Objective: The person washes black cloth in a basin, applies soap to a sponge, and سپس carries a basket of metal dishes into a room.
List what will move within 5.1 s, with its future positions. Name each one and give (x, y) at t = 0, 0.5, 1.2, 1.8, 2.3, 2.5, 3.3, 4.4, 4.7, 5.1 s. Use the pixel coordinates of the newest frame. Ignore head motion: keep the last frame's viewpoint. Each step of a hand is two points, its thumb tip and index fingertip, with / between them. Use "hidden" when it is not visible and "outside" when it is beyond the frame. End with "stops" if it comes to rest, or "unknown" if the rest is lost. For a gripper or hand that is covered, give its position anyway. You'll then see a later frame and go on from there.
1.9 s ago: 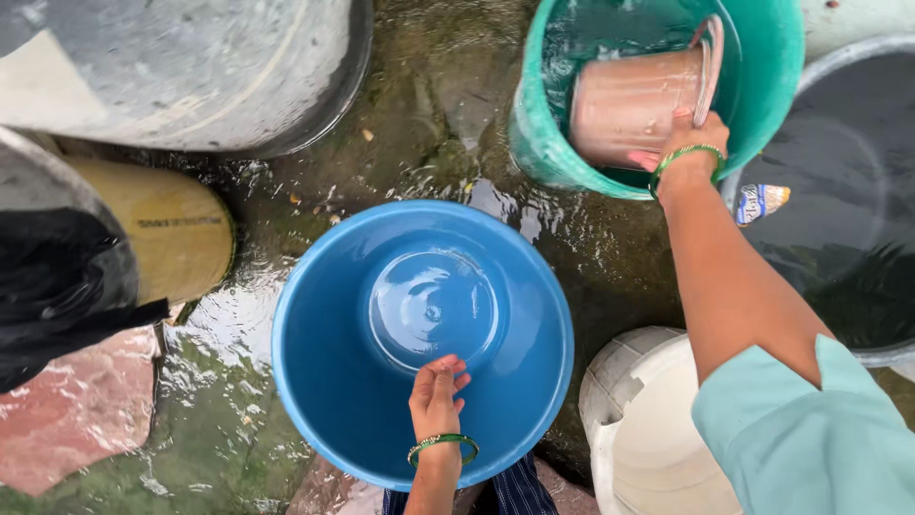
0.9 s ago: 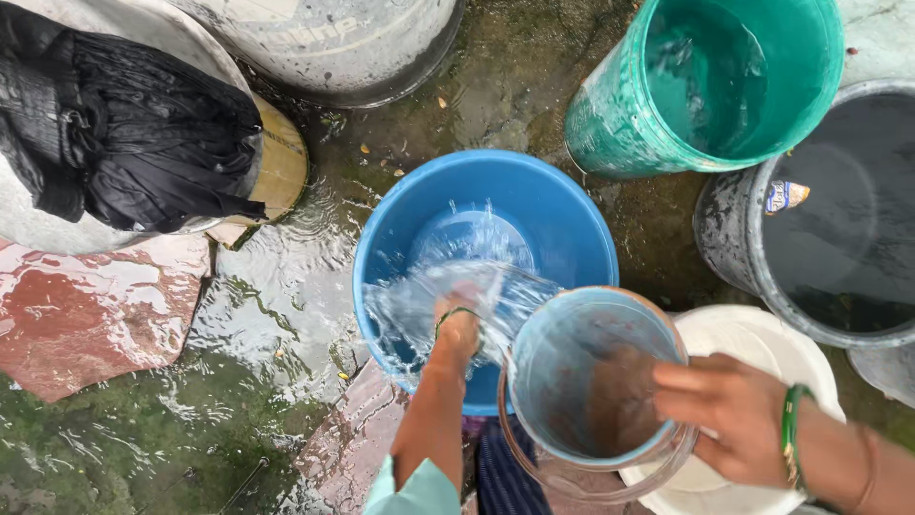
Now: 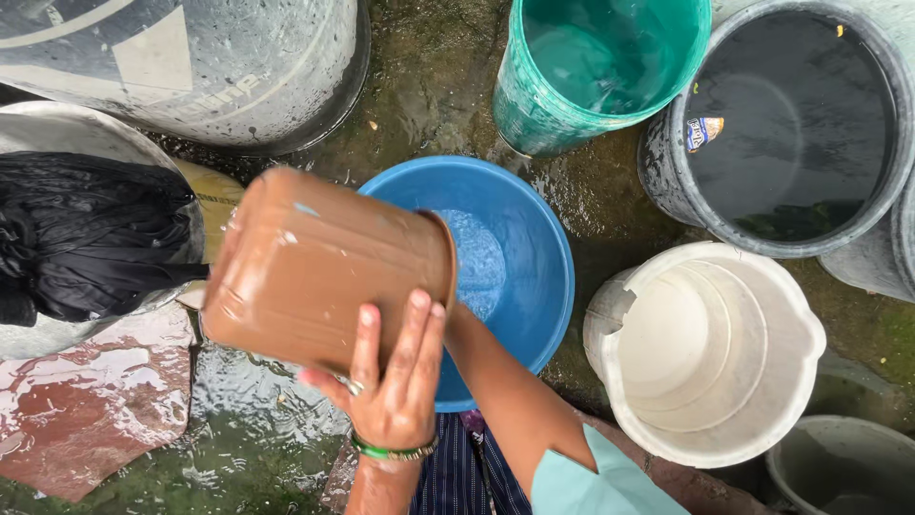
small brown plastic bucket: (332, 272) (453, 299) (632, 61) stops
large blue plastic basin: (472, 279) (472, 279) (446, 207) (420, 251) (451, 238) (451, 246) (467, 269) (689, 329) (789, 370) (887, 409)
left hand: (431, 341)/(434, 308) (407, 299)/(381, 270) (382, 281)/(359, 269) (312, 340)/(315, 341) (324, 288)/(329, 293) (323, 286)/(327, 284) (480, 228)/(466, 210) (573, 373)/(568, 359) (631, 352)/(624, 339) (712, 331)/(699, 321)
right hand: (396, 284)/(391, 273) (485, 383)/(473, 344) (536, 244)/(562, 215) (528, 254)/(540, 235) (585, 251)/(596, 235) (578, 268)/(591, 244) (511, 319)/(526, 319) (725, 464)/(703, 443) outside/(792, 499) outside/(841, 504)

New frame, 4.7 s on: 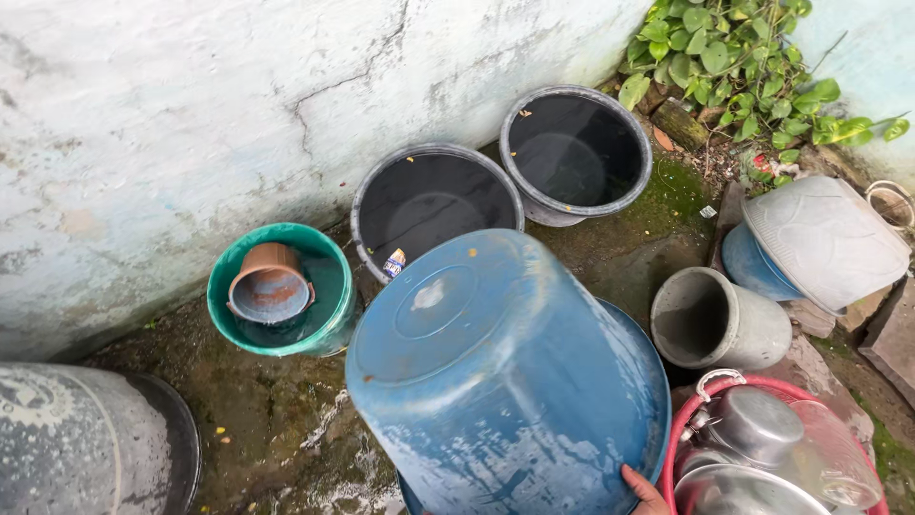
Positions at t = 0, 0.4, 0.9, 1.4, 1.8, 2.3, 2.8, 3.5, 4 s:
large blue plastic basin: (508, 383) (571, 333) (566, 219) (573, 228) (586, 193) (573, 200) (544, 173) stops
white bucket with broken rim: (540, 367) (540, 367) (540, 367) (540, 367) (540, 367) (540, 367) (540, 367) (537, 345) (521, 353)
left hand: (444, 491)/(436, 480) (467, 395)/(460, 389) (473, 237)/(467, 238) (477, 237)/(473, 232) (511, 230)/(503, 221) (529, 261)/(529, 260) (498, 293)/(517, 288) (449, 371)/(452, 367) (471, 357)/(468, 350)
right hand: (621, 460)/(606, 443) (637, 414)/(627, 395) (591, 305)/(600, 301) (558, 312)/(566, 314) (584, 245)/(598, 247) (555, 268)/(554, 246) (528, 319)/(535, 298) (508, 420)/(515, 416) (553, 358)/(556, 350)

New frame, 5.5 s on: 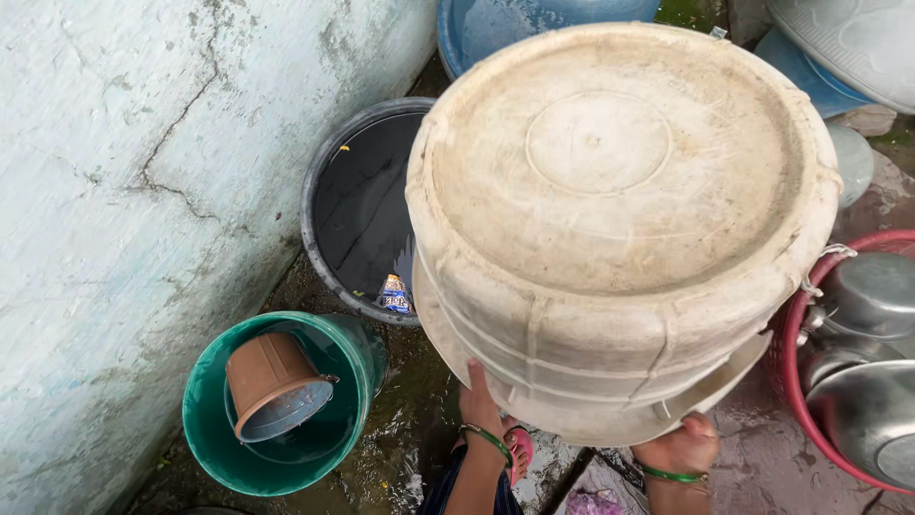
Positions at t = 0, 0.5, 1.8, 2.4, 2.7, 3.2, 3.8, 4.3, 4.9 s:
white bucket with broken rim: (615, 229) (479, 229) (638, 262) (638, 262) (638, 262) (638, 262) (638, 262) hidden hidden
left hand: (470, 363)/(477, 366) (387, 340)/(394, 354) outside outside outside outside outside outside outside
right hand: (687, 423)/(674, 362) (570, 336)/(543, 307) outside outside outside outside outside outside outside

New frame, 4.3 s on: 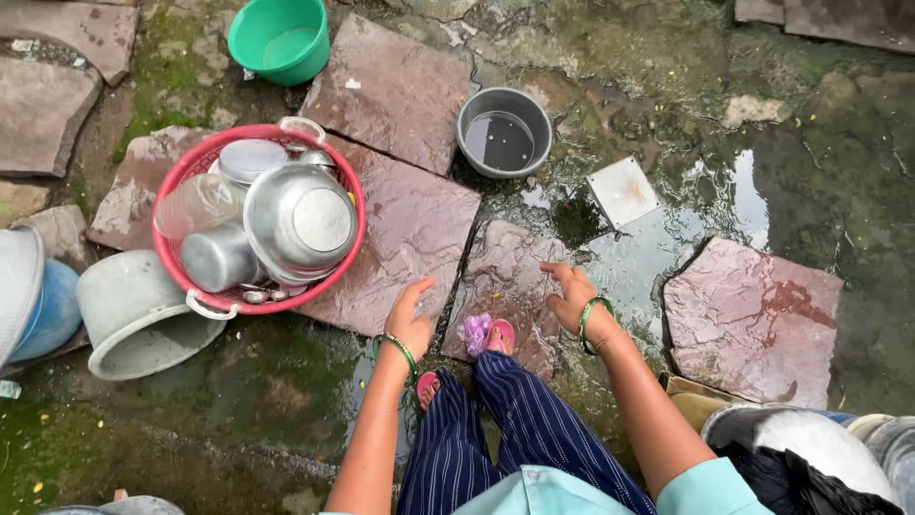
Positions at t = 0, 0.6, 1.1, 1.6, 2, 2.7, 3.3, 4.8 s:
small gray plastic basin: (503, 132) (503, 132) (503, 132) (503, 132) (495, 104) (505, 114) (553, 136) hidden
left hand: (420, 317)/(430, 281) (468, 254)/(465, 224) (469, 212)/(463, 202) (469, 200)/(462, 195) (480, 177)/(476, 180) (529, 177)/(530, 162) (548, 196)/(551, 185) (359, 177)/(350, 173)
right hand: (551, 300)/(544, 267) (546, 253)/(544, 231) (513, 204)/(511, 195) (499, 191)/(495, 175) (497, 186)/(497, 181) (530, 209)/(529, 200) (580, 231)/(591, 230) (383, 154)/(374, 150)

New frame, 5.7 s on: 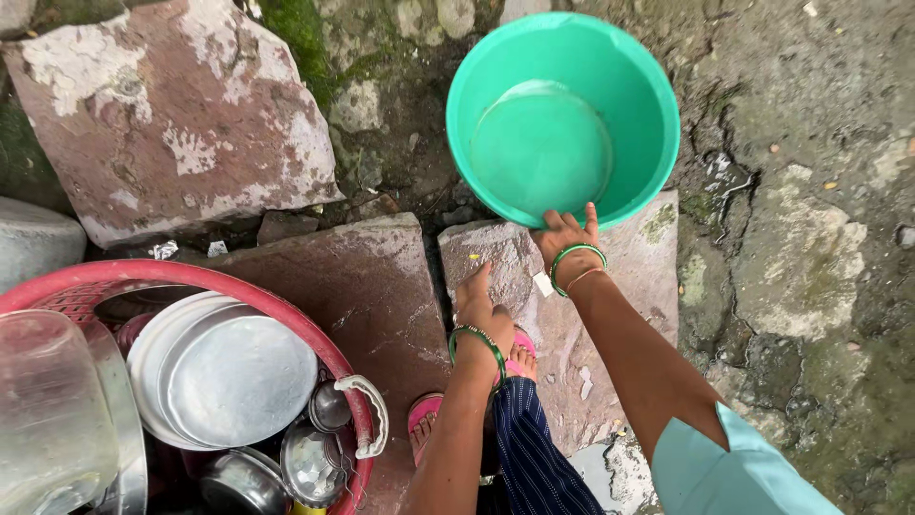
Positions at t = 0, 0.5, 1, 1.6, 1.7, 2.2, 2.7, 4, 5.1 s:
green plastic basin: (562, 122) hidden hidden hidden hidden (48, 488) (80, 504) (299, 330) outside
red basket of metal dishes: (179, 401) (179, 401) (179, 401) (179, 401) (179, 401) (179, 401) (179, 401) (196, 408) outside
left hand: (498, 307)/(486, 262) (385, 347)/(365, 312) unknown
right hand: (554, 254)/(534, 235) (860, 310)/outside unknown

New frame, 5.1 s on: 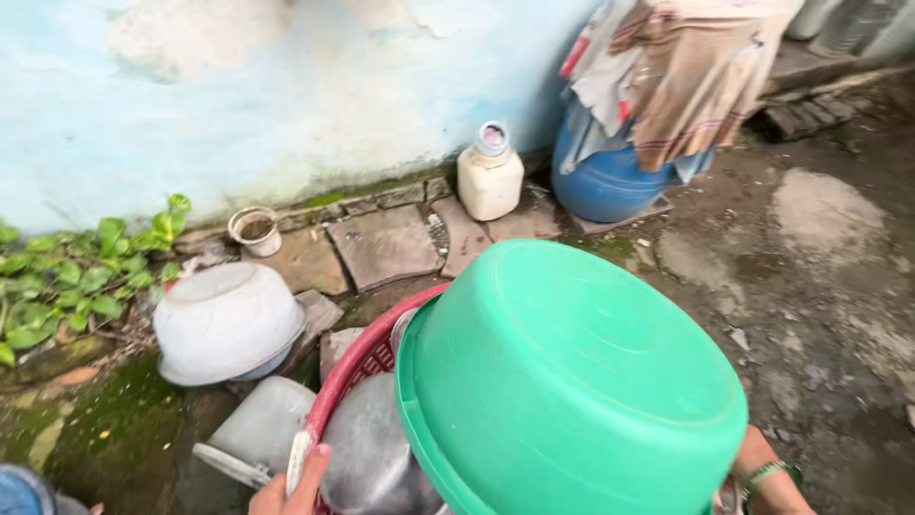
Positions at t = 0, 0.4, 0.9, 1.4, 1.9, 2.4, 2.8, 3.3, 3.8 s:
green plastic basin: (572, 383) (769, 418) outside outside outside outside outside outside outside
red basket of metal dishes: (479, 436) (680, 485) (853, 442) outside outside outside outside outside (882, 145)
left hand: (333, 453)/(323, 469) (514, 372)/(493, 403) (709, 290)/(676, 303) (830, 208)/(797, 221) outside/(884, 193) outside outside (853, 113)/(829, 121) (783, 110)/(778, 118)
right hand: (690, 418)/(687, 413) outside outside outside outside outside outside outside outside

